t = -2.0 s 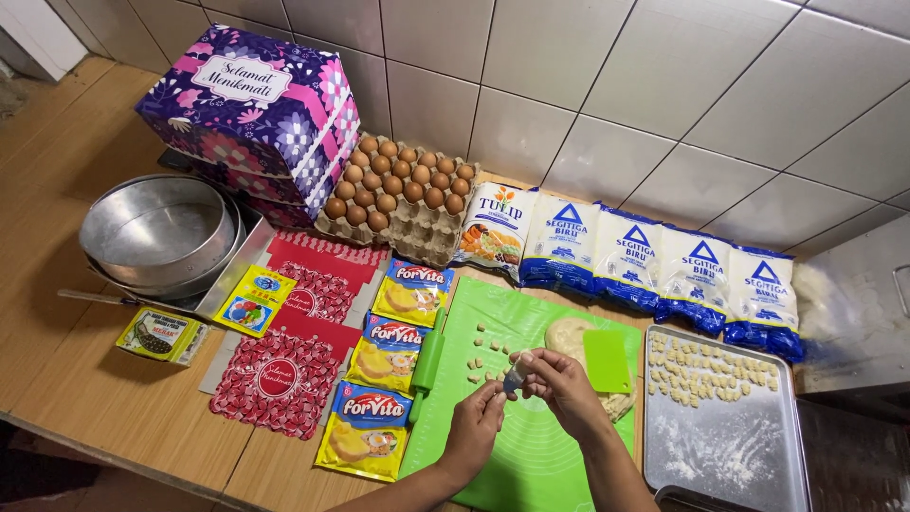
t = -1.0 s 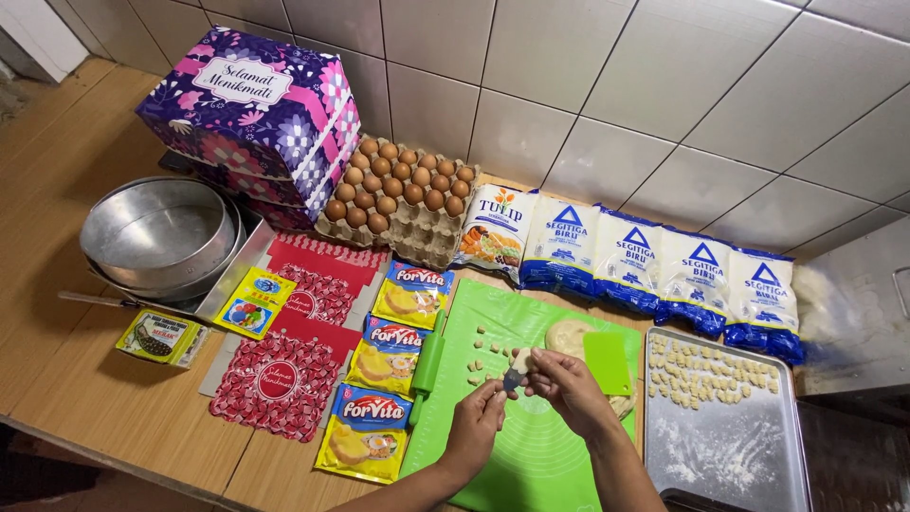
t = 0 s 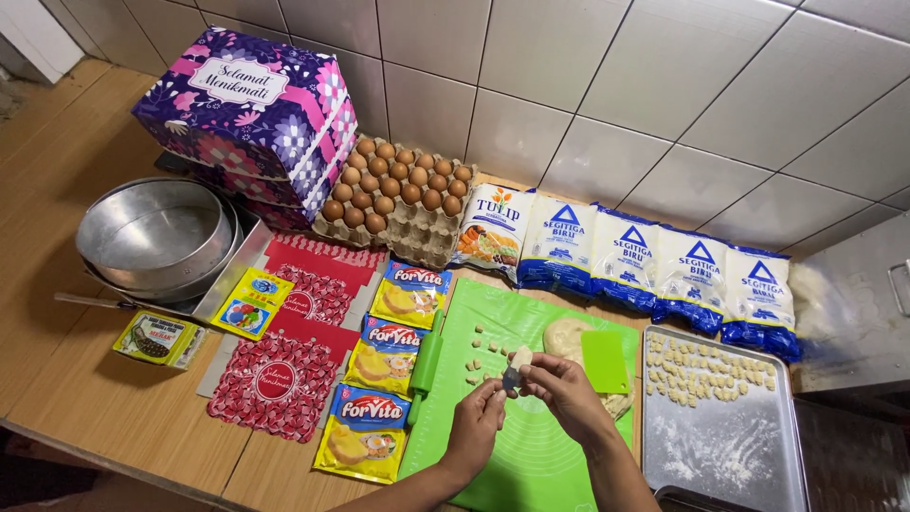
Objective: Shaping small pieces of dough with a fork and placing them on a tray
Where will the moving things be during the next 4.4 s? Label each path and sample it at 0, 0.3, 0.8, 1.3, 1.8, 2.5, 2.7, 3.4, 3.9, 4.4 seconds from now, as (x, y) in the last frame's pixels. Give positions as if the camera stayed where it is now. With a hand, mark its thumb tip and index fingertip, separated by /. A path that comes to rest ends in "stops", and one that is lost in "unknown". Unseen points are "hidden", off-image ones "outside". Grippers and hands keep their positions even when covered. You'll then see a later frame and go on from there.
right hand: (521, 370)/(515, 370) (521, 365)/(514, 367) (526, 355)/(509, 359) (518, 362)/(510, 358) (532, 356)/(532, 364) (524, 356)/(512, 349) (522, 356)/(518, 359) (508, 359)/(516, 364) (522, 344)/(524, 369) (512, 356)/(503, 356)

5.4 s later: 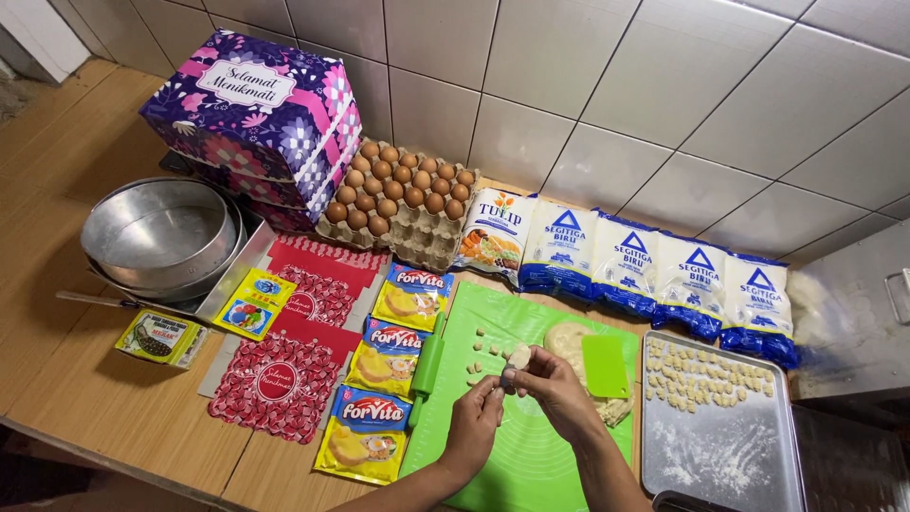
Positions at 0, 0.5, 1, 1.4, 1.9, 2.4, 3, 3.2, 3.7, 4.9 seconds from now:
metal fork: (508, 378) (508, 384) (512, 384) (514, 382) (516, 382) (517, 383) (522, 390) (527, 397) (549, 420) (585, 425)
small lump of dough: (519, 357) (521, 358) (526, 363) (528, 362) (533, 362) (535, 359) (541, 366) (546, 378) (571, 394) (609, 399)
left hand: (502, 390)/(512, 398) (504, 393)/(513, 400) (506, 395)/(517, 402) (506, 396)/(516, 403) (506, 398)/(517, 405) (508, 398)/(518, 406) (512, 404)/(523, 413) (517, 414)/(526, 423) (537, 435)/(548, 445) (571, 445)/(582, 453)
right hand: (505, 377)/(518, 373) (509, 372)/(509, 349) (516, 363)/(517, 343) (522, 358)/(519, 343) (536, 345)/(522, 340) (526, 359)/(523, 336) (535, 371)/(533, 336) (553, 364)/(540, 344) (565, 402)/(565, 361) (610, 399)/(611, 369)

